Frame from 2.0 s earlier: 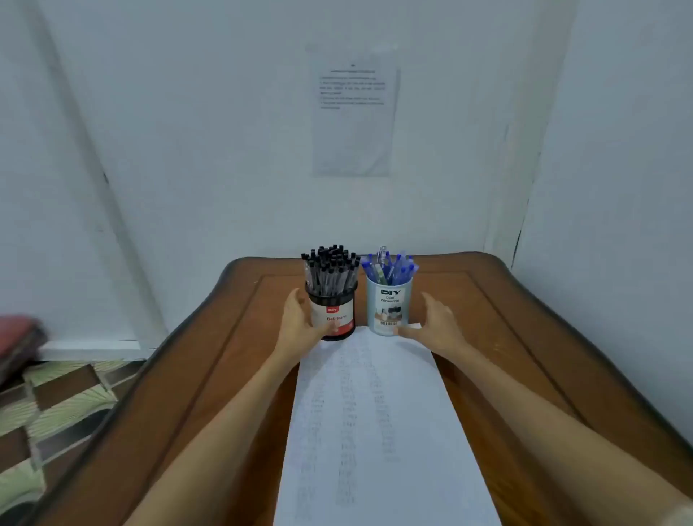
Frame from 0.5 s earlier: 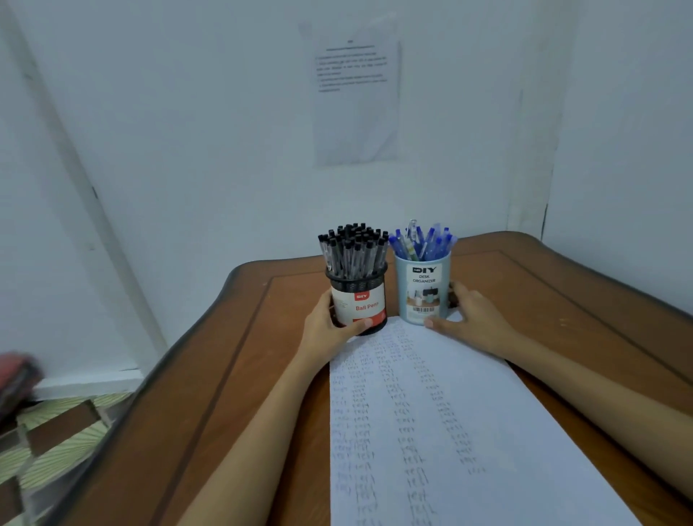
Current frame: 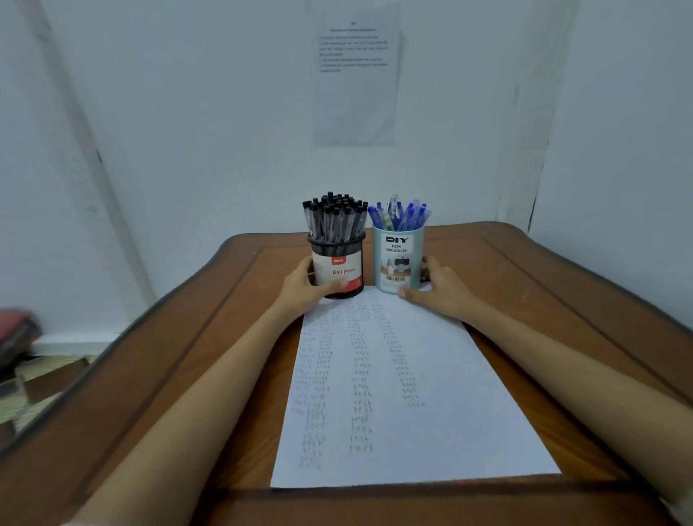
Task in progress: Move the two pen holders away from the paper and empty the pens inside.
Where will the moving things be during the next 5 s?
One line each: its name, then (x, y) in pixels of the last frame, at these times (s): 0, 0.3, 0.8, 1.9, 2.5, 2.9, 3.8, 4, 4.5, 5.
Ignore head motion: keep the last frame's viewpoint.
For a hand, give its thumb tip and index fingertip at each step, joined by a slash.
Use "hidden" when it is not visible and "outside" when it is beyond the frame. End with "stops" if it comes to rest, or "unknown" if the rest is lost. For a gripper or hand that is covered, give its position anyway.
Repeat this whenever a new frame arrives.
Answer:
black mesh pen holder: (338, 268) (337, 268) (339, 269) (283, 316) (281, 310) (280, 307) (284, 322) stops
light blue DIY pen holder: (398, 259) (398, 259) (401, 260) (504, 293) (621, 300) (591, 317) (633, 298) (638, 266) (509, 259) (505, 262)
bunch of black pens: (336, 217) (335, 217) (336, 218) (277, 249) (274, 245) (273, 243) (276, 252) stops
bunch of blue pens: (398, 215) (398, 215) (402, 215) (521, 242) (619, 284) (571, 354) (579, 393) stops
left hand: (345, 281)/(326, 257) (350, 272)/(325, 243) (351, 272)/(324, 242) (303, 333)/(266, 271) unknown
right hand: (395, 291)/(412, 260) (386, 269)/(412, 236) (389, 273)/(412, 246) (487, 312)/(509, 270) (603, 348)/(619, 264) (611, 356)/(594, 280) outside/(639, 256) outside/(656, 223) (487, 278)/(514, 251) (486, 249)/(555, 219)

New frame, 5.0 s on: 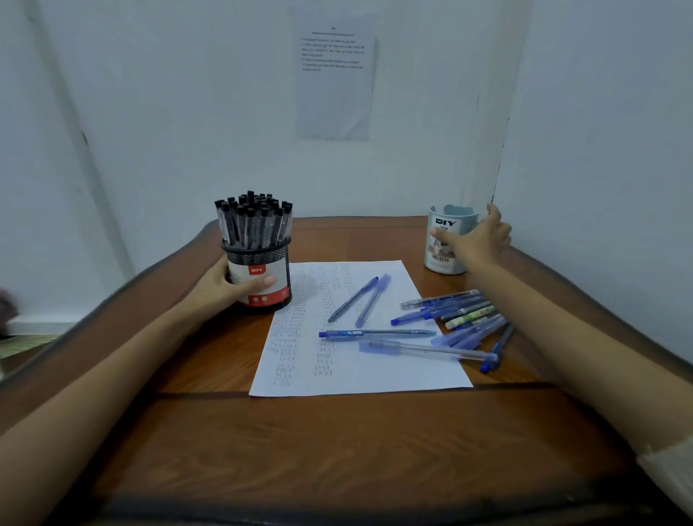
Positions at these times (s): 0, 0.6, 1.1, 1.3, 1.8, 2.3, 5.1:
black mesh pen holder: (260, 275) (259, 277) (191, 281) (157, 278) (167, 290) (164, 289) hidden
bunch of black pens: (253, 219) (256, 221) (212, 230) (199, 247) (221, 290) (222, 295) hidden
left hand: (273, 280)/(267, 252) (265, 269)/(253, 245) (214, 290)/(190, 233) (182, 304)/(172, 238) (186, 319)/(196, 248) (182, 320)/(196, 245) unknown
right hand: (433, 228)/(489, 205) (333, 310)/(331, 291) (336, 310)/(335, 296) (336, 311)/(335, 297) (335, 310)/(334, 296) (336, 309)/(335, 297) (334, 310)/(348, 320)

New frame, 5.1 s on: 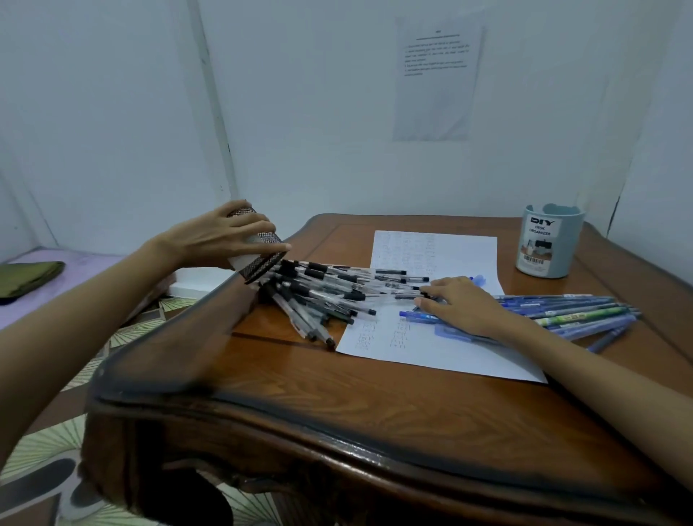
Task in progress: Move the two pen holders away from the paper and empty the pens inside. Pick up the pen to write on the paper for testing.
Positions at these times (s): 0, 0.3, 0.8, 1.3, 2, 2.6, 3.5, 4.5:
black mesh pen holder: hidden (258, 253) (322, 194) (381, 232) stops
bunch of black pens: hidden (316, 297) (316, 297) (316, 297) (316, 297) (316, 297) (297, 295) (281, 288)
bunch of blue pens: (565, 317) (565, 317) (565, 317) (565, 317) (565, 317) (565, 317) (601, 324) (612, 307)
blue ballpoint pen: (433, 319) (433, 319) (433, 319) (433, 319) (433, 319) (433, 319) hidden (490, 293)
right hand: (415, 297)/(427, 309) (416, 297)/(423, 301) (415, 296)/(426, 304) (443, 289)/(465, 305) (451, 279)/(454, 292) (445, 302)/(449, 303) (425, 322)/(419, 292) (486, 289)/(486, 295)

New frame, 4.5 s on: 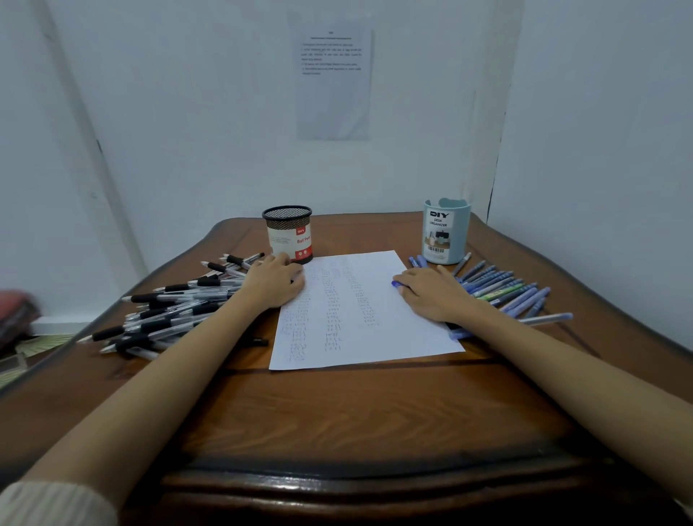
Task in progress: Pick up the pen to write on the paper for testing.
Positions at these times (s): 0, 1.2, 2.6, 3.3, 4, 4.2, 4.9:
white sheet of paper with handwriting: (356, 303) (378, 326) (376, 333) stops
blue ballpoint pen: (403, 285) (419, 287) (395, 289) (395, 269) (403, 282) (407, 270) (380, 302)
left hand: (303, 272)/(301, 267) (298, 281)/(307, 274) (315, 293)/(310, 293) (304, 298)/(313, 283) (331, 306)/(338, 290) stops
right hand: (399, 282)/(400, 287) (401, 339)/(374, 305) (393, 298)/(382, 274) (386, 252)/(373, 212) (393, 265)/(382, 254) (393, 255)/(398, 256) (357, 288)/(368, 299)

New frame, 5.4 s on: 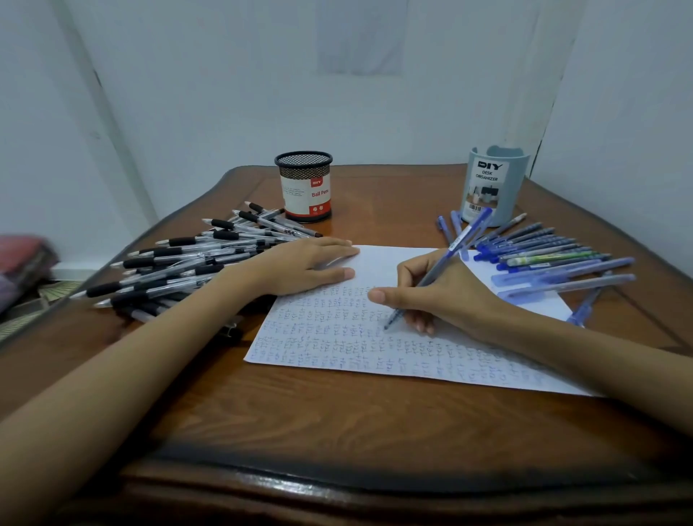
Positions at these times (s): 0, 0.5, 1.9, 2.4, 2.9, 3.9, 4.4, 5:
blue ballpoint pen: (437, 269) (440, 264) (442, 265) (428, 249) (442, 259) (423, 213) stops
blue ballpoint pen: (446, 231) (446, 231) (446, 231) (446, 231) (446, 231) (446, 231) (461, 243) (488, 262)
right hand: (368, 291)/(405, 308) (375, 289)/(411, 303) (384, 284)/(413, 298) (394, 244)/(402, 256) (417, 236)/(402, 238) (421, 203)/(432, 208) (434, 221)/(449, 220) (432, 215)/(423, 226)

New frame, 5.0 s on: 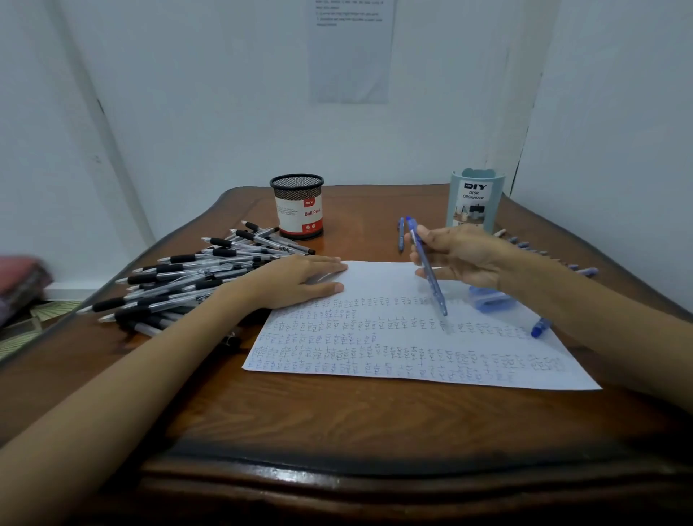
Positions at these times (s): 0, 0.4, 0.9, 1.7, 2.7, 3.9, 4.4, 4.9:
blue ballpoint pen: (428, 267) (422, 282) (436, 279) (423, 247) (412, 267) (417, 264) (413, 250) (416, 246)
right hand: (413, 232)/(405, 242) (407, 248)/(402, 239) (403, 247)/(394, 238) (398, 233)/(390, 255) (369, 296)/(401, 306) (372, 291)/(403, 303) (379, 261)/(388, 274) (382, 261)/(399, 270)

